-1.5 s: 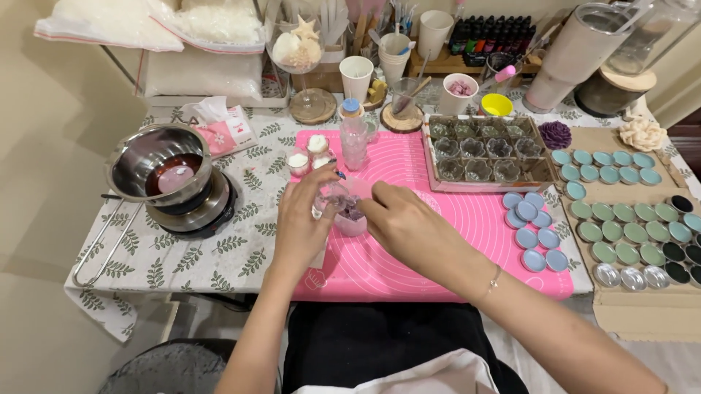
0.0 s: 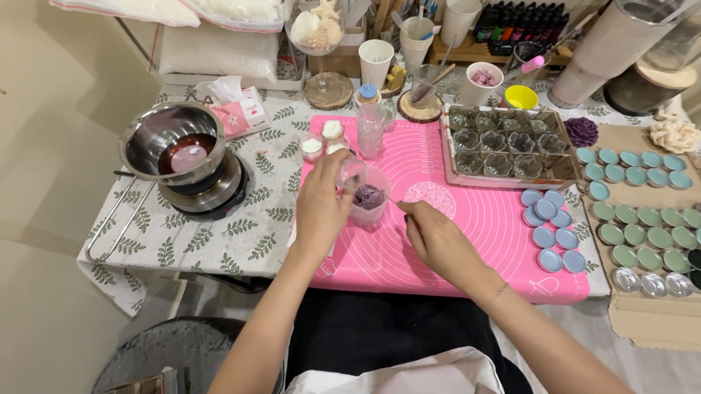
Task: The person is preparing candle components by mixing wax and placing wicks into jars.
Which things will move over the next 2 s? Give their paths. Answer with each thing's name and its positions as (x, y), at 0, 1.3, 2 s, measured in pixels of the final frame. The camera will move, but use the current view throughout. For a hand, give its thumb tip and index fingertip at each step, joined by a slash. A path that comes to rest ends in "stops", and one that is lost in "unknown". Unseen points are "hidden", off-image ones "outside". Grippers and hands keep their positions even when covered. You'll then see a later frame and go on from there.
small clear plastic cup: (350, 173) (373, 99) hidden
thin gold spoon: (391, 200) (426, 232) (416, 200)
left hand: (350, 179)/(342, 148) (387, 118)/(369, 79) (382, 225)/(334, 166)
right hand: (409, 225)/(402, 208) (440, 249)/(430, 241) (430, 226)/(424, 211)

